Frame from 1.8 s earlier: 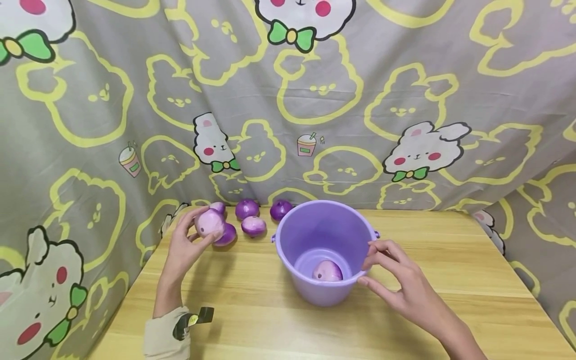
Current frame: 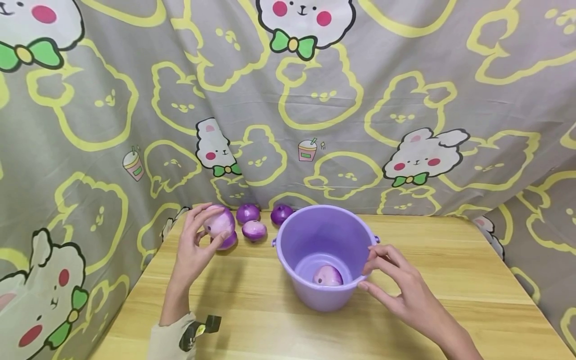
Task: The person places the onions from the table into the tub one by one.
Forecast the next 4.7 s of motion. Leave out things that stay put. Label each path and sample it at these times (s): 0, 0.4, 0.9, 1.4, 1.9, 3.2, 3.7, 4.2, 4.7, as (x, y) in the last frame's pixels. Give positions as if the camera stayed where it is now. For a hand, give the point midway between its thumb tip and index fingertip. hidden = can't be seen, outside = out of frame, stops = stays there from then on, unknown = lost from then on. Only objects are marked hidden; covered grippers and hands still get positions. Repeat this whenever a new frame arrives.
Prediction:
pale purple peeled onion: (220, 223) (224, 224) (226, 225) (234, 224) (242, 225) (263, 229) (268, 232) (276, 233) (285, 238)
left hand: (223, 224) (227, 223) (230, 223) (238, 226) (245, 227) (264, 236) (269, 239) (279, 242) (288, 245)

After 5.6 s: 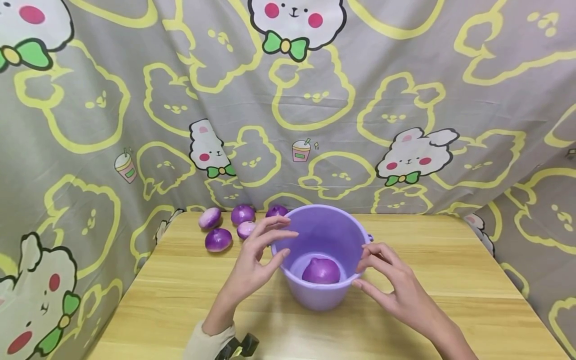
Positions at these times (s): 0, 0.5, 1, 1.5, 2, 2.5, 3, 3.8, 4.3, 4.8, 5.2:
left hand: (293, 245) (285, 235) (266, 225) (259, 224) (253, 222) (246, 220) (238, 220) (228, 221) (224, 224) (222, 227) (220, 231)

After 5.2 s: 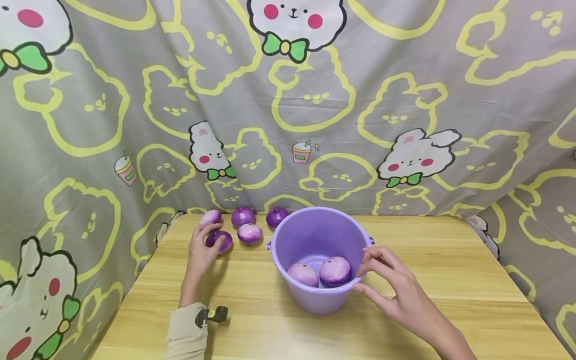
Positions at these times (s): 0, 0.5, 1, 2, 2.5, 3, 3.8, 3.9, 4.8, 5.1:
dark purple onion: (219, 241) (219, 241) (220, 240) (220, 240) (221, 241) (217, 238) (215, 234) (215, 233) (212, 229) (210, 228)

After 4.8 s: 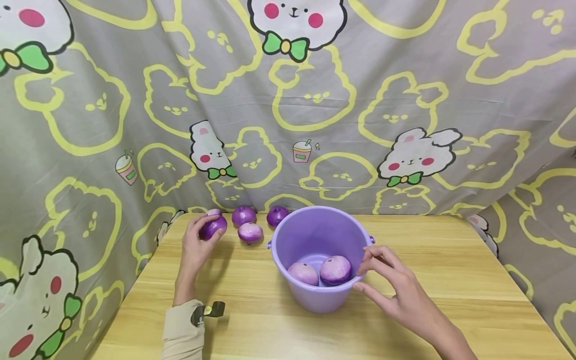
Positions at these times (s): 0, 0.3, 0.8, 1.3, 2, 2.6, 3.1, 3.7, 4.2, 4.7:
dark purple onion: (212, 227) (212, 226) (211, 224) (210, 223) (213, 220) (213, 217) (215, 216) (216, 214) (219, 214) (223, 215)
left hand: (218, 225) (218, 224) (217, 222) (216, 221) (221, 219) (220, 217) (221, 217) (223, 216) (225, 216) (230, 216)

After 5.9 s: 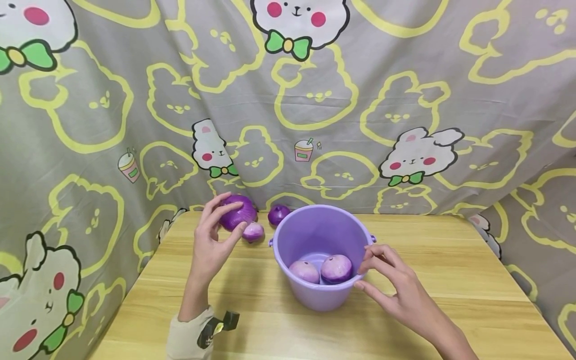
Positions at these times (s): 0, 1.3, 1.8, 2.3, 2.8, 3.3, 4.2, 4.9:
dark purple onion: (238, 214) (259, 220) (264, 222) (272, 225) (281, 230) (288, 234) (301, 243) (310, 249)
left hand: (242, 217) (267, 225) (270, 228) (280, 233) (291, 238) (297, 243) (311, 253) (317, 259)

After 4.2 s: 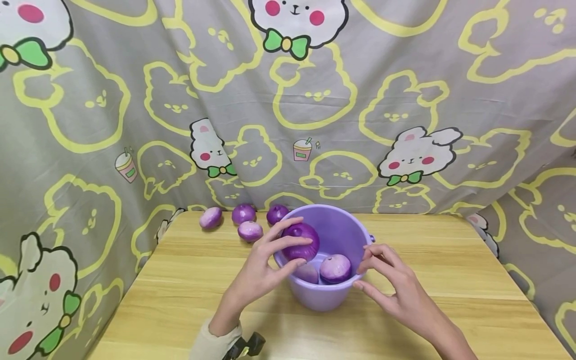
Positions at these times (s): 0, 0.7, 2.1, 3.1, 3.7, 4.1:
dark purple onion: (300, 243) (308, 249) (320, 280) stops
left hand: (309, 253) (316, 260) (280, 234) (263, 224) stops

